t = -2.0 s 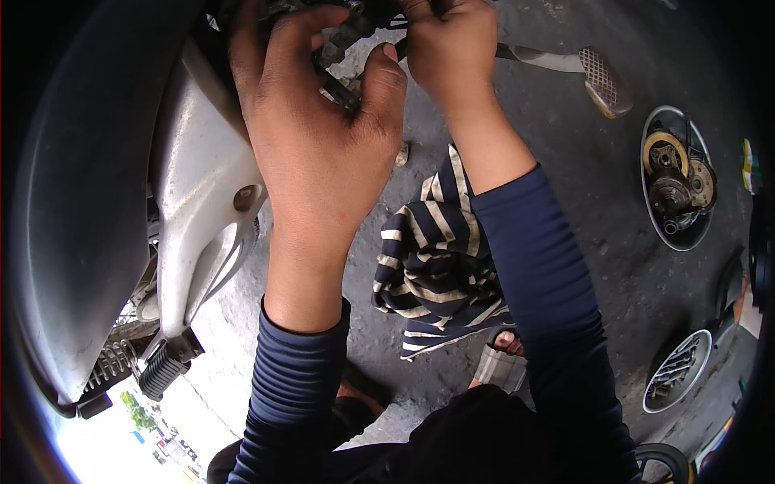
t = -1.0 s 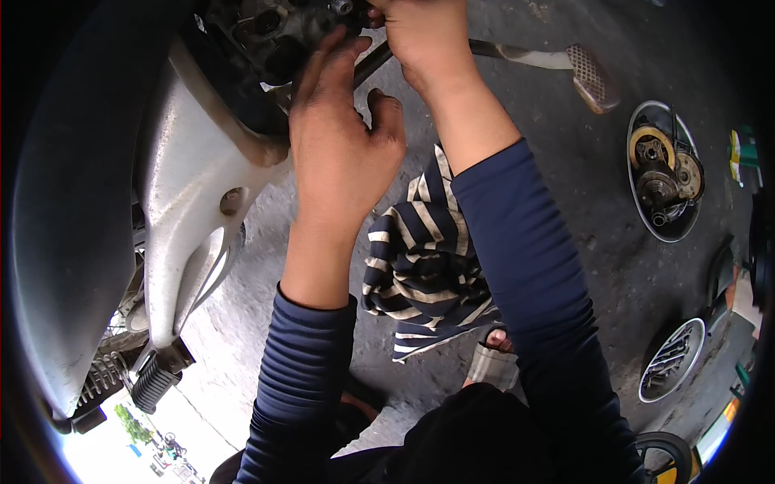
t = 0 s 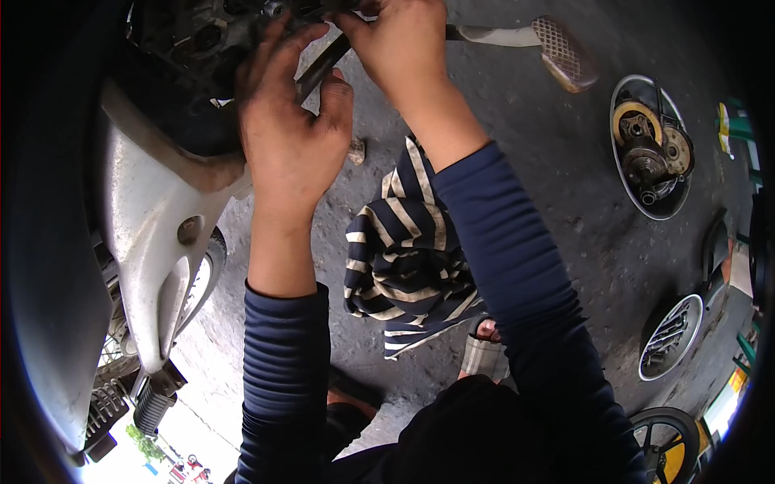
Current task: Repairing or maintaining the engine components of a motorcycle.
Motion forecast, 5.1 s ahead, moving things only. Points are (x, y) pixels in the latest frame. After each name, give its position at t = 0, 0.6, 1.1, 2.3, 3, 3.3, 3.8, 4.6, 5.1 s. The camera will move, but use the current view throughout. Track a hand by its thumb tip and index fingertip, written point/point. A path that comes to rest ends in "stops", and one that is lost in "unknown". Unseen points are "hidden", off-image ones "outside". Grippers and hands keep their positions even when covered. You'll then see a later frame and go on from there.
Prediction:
black and white striped cloth: (406, 257) (406, 257) (406, 257) (406, 257) (406, 257) (415, 262) (449, 293) (482, 303) (482, 303)
large round metal basin: (650, 148) (650, 148) (650, 148) (650, 148) (650, 148) (650, 148) (650, 148) (603, 206) (612, 209)
gold-rimmed clutch plate assembly: (636, 125) (636, 125) (636, 125) (636, 125) (636, 125) (636, 125) (636, 125) (592, 202) (582, 179)
left hand: (331, 73)/(335, 26) (327, 68)/(319, 33) (328, 67)/(325, 40) (281, 87)/(260, 25) (288, 90)/(283, 55) (394, 295)/(396, 258) (438, 287)/(442, 274) (579, 205)/(595, 175) (577, 182)/(568, 147)
right hand: (344, 14)/outside (322, 18)/outside (309, 7)/outside (292, 3)/outside (292, 7)/outside (438, 299)/(430, 244) (561, 240)/(556, 234) (599, 276)/(594, 276) (619, 284)/(622, 287)

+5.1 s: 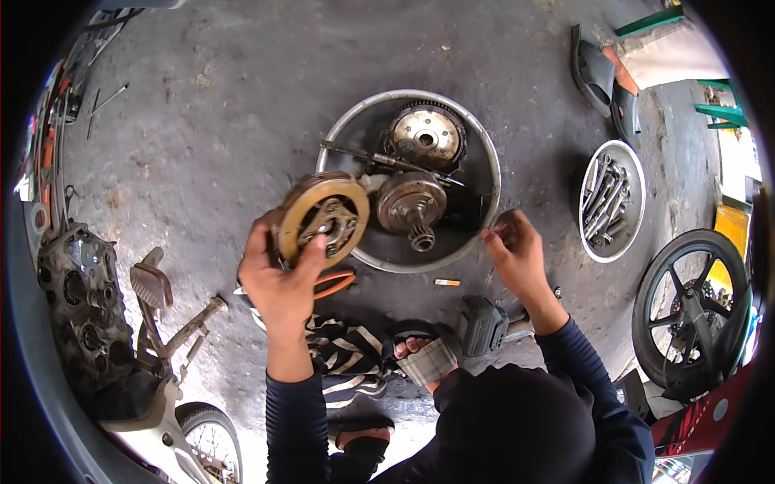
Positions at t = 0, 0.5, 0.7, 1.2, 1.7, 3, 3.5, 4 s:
black and white striped cloth: (343, 357) (343, 357) (343, 357) (343, 357) (343, 357) (343, 357) (310, 357) (300, 399)
gold-rimmed clutch plate assembly: (323, 223) (307, 306) (322, 314) (324, 320) (331, 243) (344, 220) stops
steel clutch drum with geared hub: (412, 204) (391, 212) (389, 217) (404, 228) (527, 232) (494, 243) (402, 224) (407, 241)
left hand: (316, 235)/(288, 213) (305, 320)/(282, 301) (320, 327)/(297, 311) (321, 335)/(299, 316) (339, 250)/(307, 239) (363, 277)/(326, 255) (337, 370)/(330, 369) (331, 435)/(322, 430)
right hand: (482, 233)/(493, 228) (408, 240)/(411, 173) (403, 228)/(407, 166) (434, 230)/(439, 190) (543, 252)/(574, 208) (502, 253)/(523, 222) (418, 228)/(429, 195) (427, 214)/(441, 186)

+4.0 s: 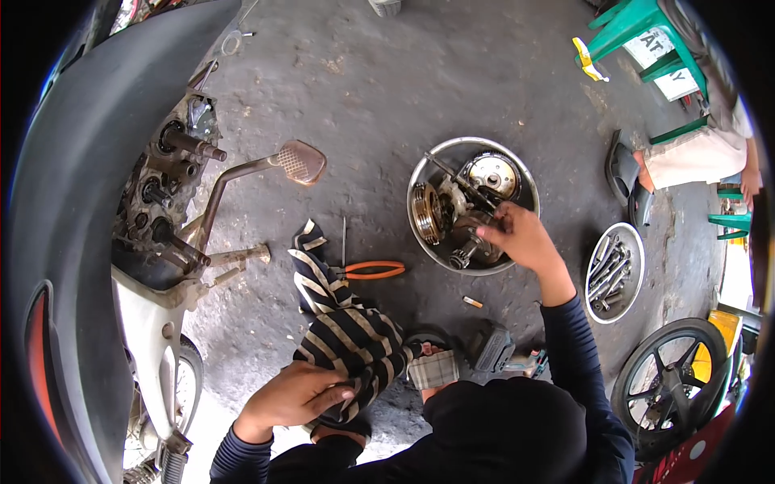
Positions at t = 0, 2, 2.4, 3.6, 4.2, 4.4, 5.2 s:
black and white striped cloth: (345, 339) (345, 324) (360, 302) (336, 344) (284, 370) (315, 364) (322, 355)
long gear shift shaft with lever arm: (467, 189) (405, 368) (369, 302) (316, 312) (328, 372) (317, 343) (277, 209)
left hand: (350, 391)/(338, 387) (351, 378)/(346, 371) (376, 323)/(377, 301) (318, 320)/(328, 304) (327, 396)/(326, 391) (357, 401)/(340, 402) (258, 235)/(273, 217)
right hand: (487, 232)/(502, 216) (438, 359)/(443, 352) (403, 311)/(407, 332) (342, 343)/(339, 306) (381, 362)/(378, 340) (369, 361)/(374, 352) (319, 227)/(327, 249)

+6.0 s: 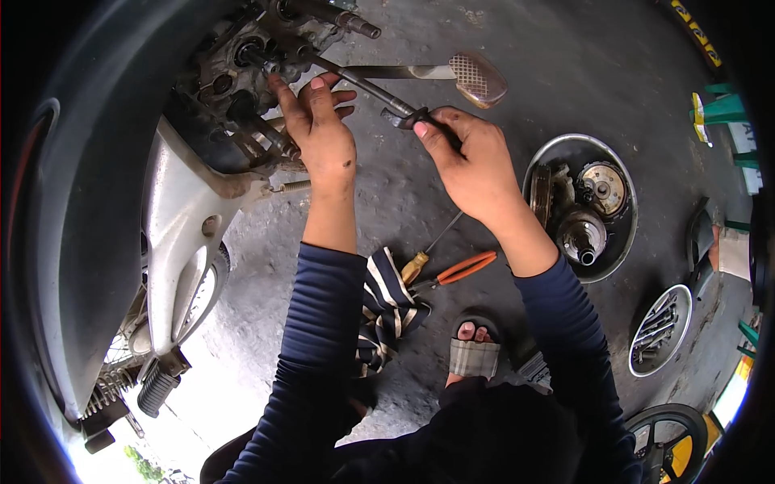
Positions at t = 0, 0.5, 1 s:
long gear shift shaft with lever arm: (367, 87) (351, 76) (360, 79)
left hand: (320, 77)/(274, 78) (309, 79)/(268, 76) (298, 75)/(264, 71)
right hand: (420, 128)/(429, 130) (406, 110)/(414, 113) (396, 118)/(408, 117)

